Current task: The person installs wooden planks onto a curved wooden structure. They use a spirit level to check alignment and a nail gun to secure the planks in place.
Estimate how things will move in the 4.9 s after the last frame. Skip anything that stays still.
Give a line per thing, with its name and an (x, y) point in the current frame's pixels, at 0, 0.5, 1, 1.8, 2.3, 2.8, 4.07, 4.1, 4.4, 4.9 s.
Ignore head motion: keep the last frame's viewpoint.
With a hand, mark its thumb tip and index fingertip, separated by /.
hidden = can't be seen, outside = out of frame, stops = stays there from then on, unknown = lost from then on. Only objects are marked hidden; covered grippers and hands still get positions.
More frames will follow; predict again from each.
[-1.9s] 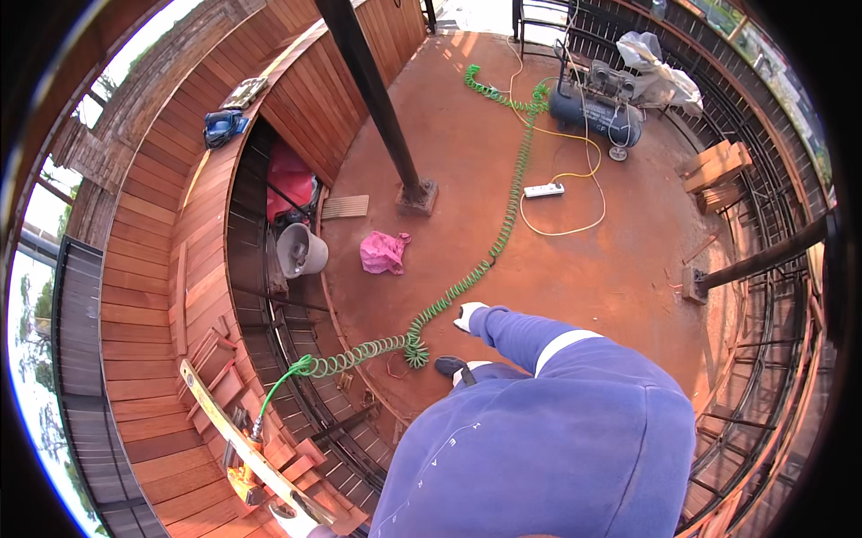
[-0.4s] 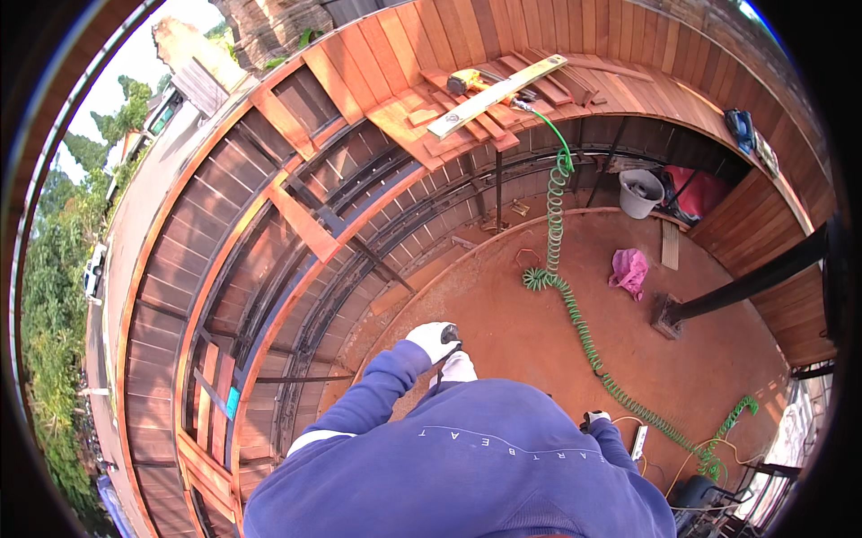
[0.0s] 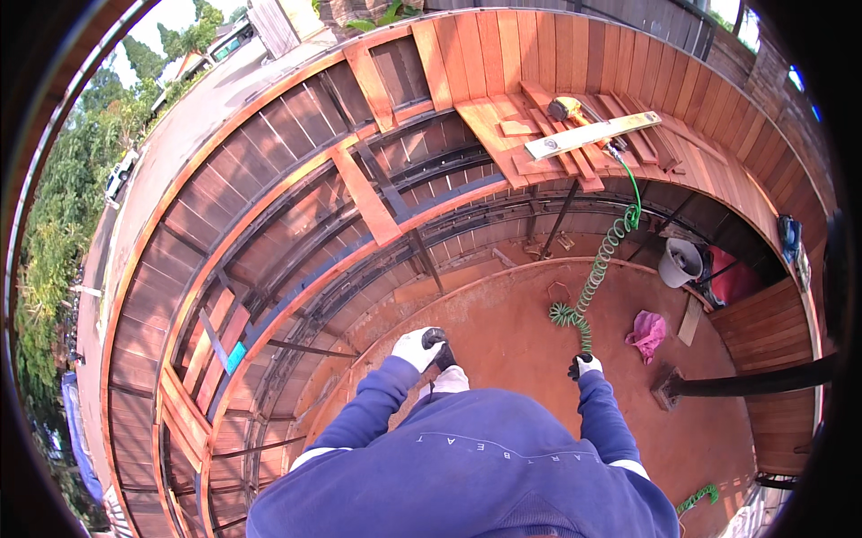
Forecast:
yellow spirit level: (594, 132) (594, 132) (594, 132) (600, 134) (636, 144) (632, 151) (631, 58) (632, 60) (644, 85) (627, 78)
reddish wooden plank: (370, 86) (370, 86) (370, 86) (370, 86) (370, 86) (370, 86) (364, 94) (364, 95) (385, 78) (417, 78)
left hand: (441, 344)/(440, 335) (414, 225)/(418, 215) (466, 188)/(467, 181) (472, 194)/(464, 191) (461, 194)/(457, 193) (463, 193)/(459, 192) (367, 102)/(351, 102) (368, 103)/(353, 102) (389, 91)/(384, 87) (416, 91)/(413, 85)
right hand: (575, 357)/(573, 359) (537, 355)/(541, 360) (618, 198)/(618, 192) (629, 133)/(626, 115) (635, 164)/(649, 148) (630, 168)/(643, 152) (681, 113)/(692, 102) (683, 117)/(694, 105) (696, 146)/(708, 133) (683, 140)/(693, 120)

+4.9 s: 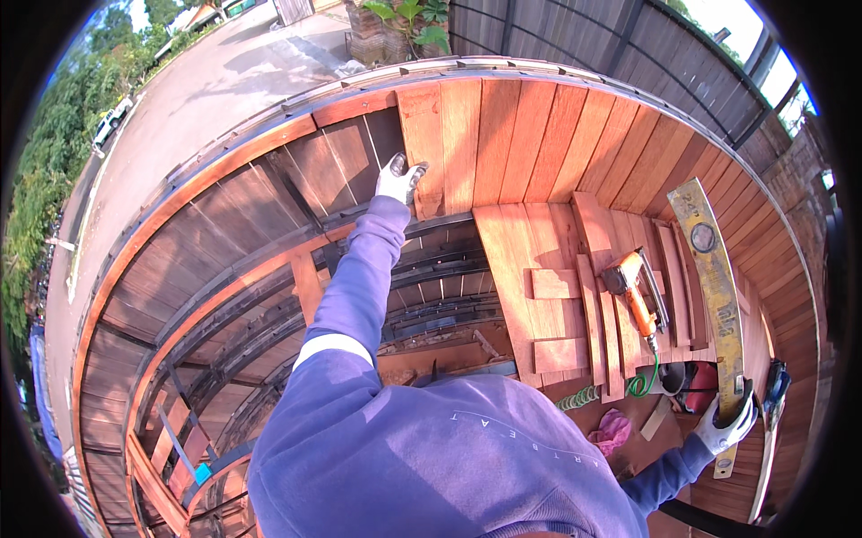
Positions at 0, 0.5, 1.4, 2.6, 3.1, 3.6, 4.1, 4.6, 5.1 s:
yellow spirit level: (726, 325) (693, 298) (341, 96) (369, 79) (366, 70) stops
left hand: (419, 169)/(416, 156) (420, 176)/(399, 158) (384, 179)/(371, 160) (411, 140)/(398, 132) (409, 140)/(396, 130) stops
right hand: (728, 394)/(751, 389) (728, 368)/(752, 345) (634, 294)/(656, 263) (624, 303)/(644, 285) stops

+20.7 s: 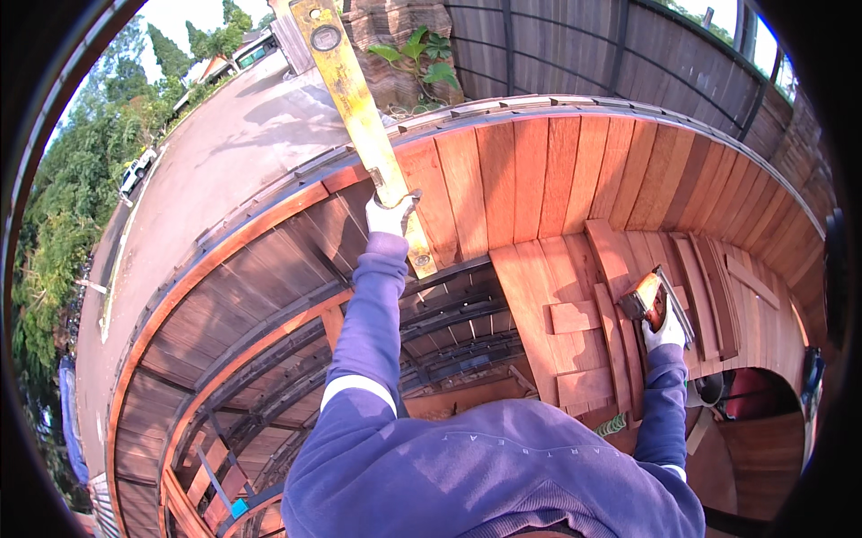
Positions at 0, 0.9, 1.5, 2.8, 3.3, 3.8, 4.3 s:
orange nail gun: (652, 300) (700, 251) (760, 305) hidden (500, 212) (462, 204) (460, 206)
reddish wooden plank: (431, 199) (431, 198) (433, 198) (434, 196) (433, 196) (417, 168) (415, 166)
right hand: (646, 322)/(669, 298) (697, 283)/(709, 258) (746, 350)/(766, 329) unknown

